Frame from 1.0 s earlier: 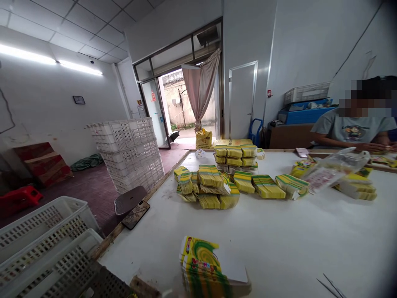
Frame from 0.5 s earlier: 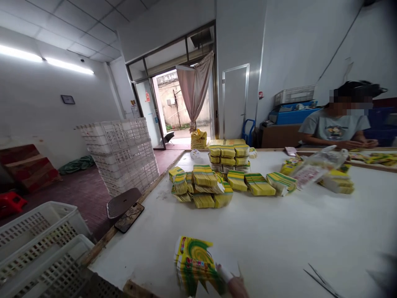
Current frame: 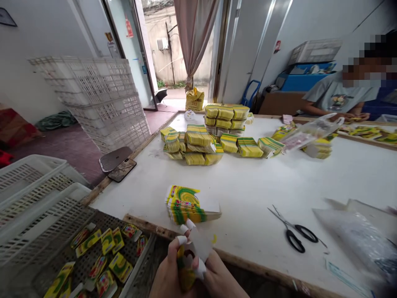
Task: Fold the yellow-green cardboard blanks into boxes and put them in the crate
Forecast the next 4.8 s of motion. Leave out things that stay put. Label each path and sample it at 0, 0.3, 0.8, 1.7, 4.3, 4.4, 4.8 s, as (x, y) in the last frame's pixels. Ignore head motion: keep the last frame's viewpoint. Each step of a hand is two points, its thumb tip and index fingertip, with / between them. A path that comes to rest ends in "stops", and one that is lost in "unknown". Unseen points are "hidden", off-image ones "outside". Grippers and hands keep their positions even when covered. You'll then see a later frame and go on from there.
yellow-green cardboard box blank: (191, 258) (186, 253) (181, 251) (137, 245) hidden hidden hidden
yellow-green cardboard box blank: (192, 199) (192, 199) (192, 199) (186, 194) hidden hidden (184, 254)
left hand: (195, 270)/(184, 239) (185, 264)/(177, 233) (180, 264)/(175, 231) (151, 242)/(144, 226) unknown
right hand: (186, 257)/(181, 226) (191, 250)/(178, 231) (195, 263)/(186, 255) (201, 208)/(196, 195) unknown

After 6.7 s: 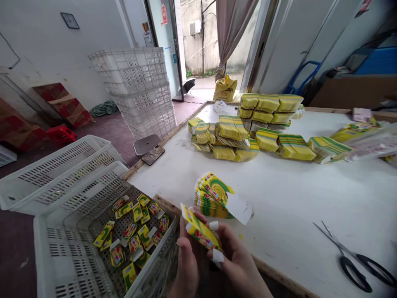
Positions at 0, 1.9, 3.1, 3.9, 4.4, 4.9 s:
yellow-green cardboard box blank: (200, 229) (223, 261) (147, 215) stops
yellow-green cardboard box blank: (220, 192) (220, 192) (217, 190) (183, 236) (210, 255) (232, 256)
right hand: (208, 250)/(207, 230) (225, 258)/(219, 219) (229, 207)/(226, 193) (192, 280)/(192, 241) (229, 247)/(218, 253) (224, 243)/(221, 218)

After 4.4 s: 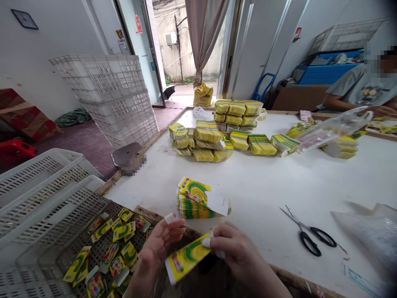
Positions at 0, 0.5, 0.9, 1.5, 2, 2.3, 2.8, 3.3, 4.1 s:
yellow-green cardboard box blank: (189, 257) (210, 252) (197, 253) (197, 247) (183, 238) (140, 238) stops
yellow-green cardboard box blank: (201, 192) (201, 192) (201, 192) (201, 192) (201, 192) (195, 191) (183, 212) (178, 236) (195, 239)
left hand: (153, 253)/(178, 220) (211, 278)/(200, 237) (203, 257)/(188, 230) (199, 264)/(192, 230) (183, 247)/(169, 222) (150, 234)/(164, 224) (163, 242)/(172, 228) (154, 247)/(174, 224) (190, 242)/(192, 241)
right hand: (209, 244)/(199, 253) (204, 242)/(201, 218) (201, 252)/(188, 235) (208, 260)/(196, 248) (202, 246)/(197, 216) (207, 204)/(203, 192) (200, 231)/(195, 205) (184, 262)/(185, 236) (199, 243)/(193, 239)

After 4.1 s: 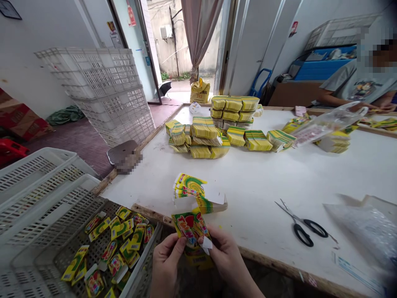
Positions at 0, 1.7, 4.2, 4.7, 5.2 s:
yellow-green cardboard box blank: (192, 235) (197, 243) hidden hidden hidden
yellow-green cardboard box blank: (196, 186) (196, 186) (196, 255) (205, 250) (206, 251)
left hand: (187, 237)/(190, 236) (196, 254)/(193, 227) unknown
right hand: (196, 238)/(190, 234) (201, 247)/(191, 225) (201, 258)/(192, 267) (201, 240)/(190, 226) unknown

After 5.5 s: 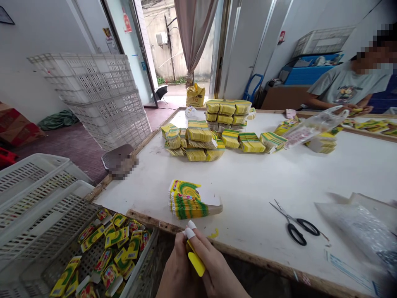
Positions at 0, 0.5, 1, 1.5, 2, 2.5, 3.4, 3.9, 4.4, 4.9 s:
yellow-green cardboard box blank: (195, 258) (196, 250) (195, 245) (193, 244) (199, 246) (198, 245) (200, 243) (191, 238) (194, 243) (198, 239)
left hand: (198, 257)/(188, 232) (194, 255)/(188, 236) (191, 249)/(183, 234) (186, 247)/(181, 230) (195, 250)/(189, 233) (195, 252)/(187, 231) (192, 247)/(188, 231) (189, 247)/(177, 228) (190, 253)/(184, 232) (193, 243)/(186, 229)
right hand: (192, 263)/(187, 229) (198, 243)/(187, 231) (195, 243)/(194, 247) (202, 243)/(195, 246) (196, 240)/(195, 243) (201, 241)/(196, 243) (201, 246)/(200, 248) (198, 253)/(195, 244) (206, 237)/(197, 235) (203, 237)/(201, 243)

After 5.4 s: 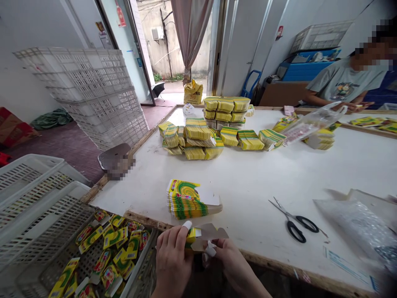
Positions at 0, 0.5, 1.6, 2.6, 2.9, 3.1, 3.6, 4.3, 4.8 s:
yellow-green cardboard box blank: (198, 239) (189, 233) (203, 251) (190, 246) (189, 244) (190, 244) (184, 247) (185, 239) (185, 239)
left hand: (187, 238)/(188, 227) (186, 242)/(177, 223) (198, 263)/(198, 239) (195, 259)/(185, 234) (192, 257)/(182, 229) (193, 257)/(182, 230) (189, 260)/(178, 233) (174, 236)/(171, 228) (173, 242)/(168, 233)
right hand: (200, 244)/(201, 246) (203, 247)/(202, 248) (198, 256)/(193, 233) (202, 258)/(194, 241) (203, 250)/(197, 231) (196, 249)/(193, 220) (193, 251)/(185, 222) (195, 248)/(193, 229) (202, 228)/(194, 213)

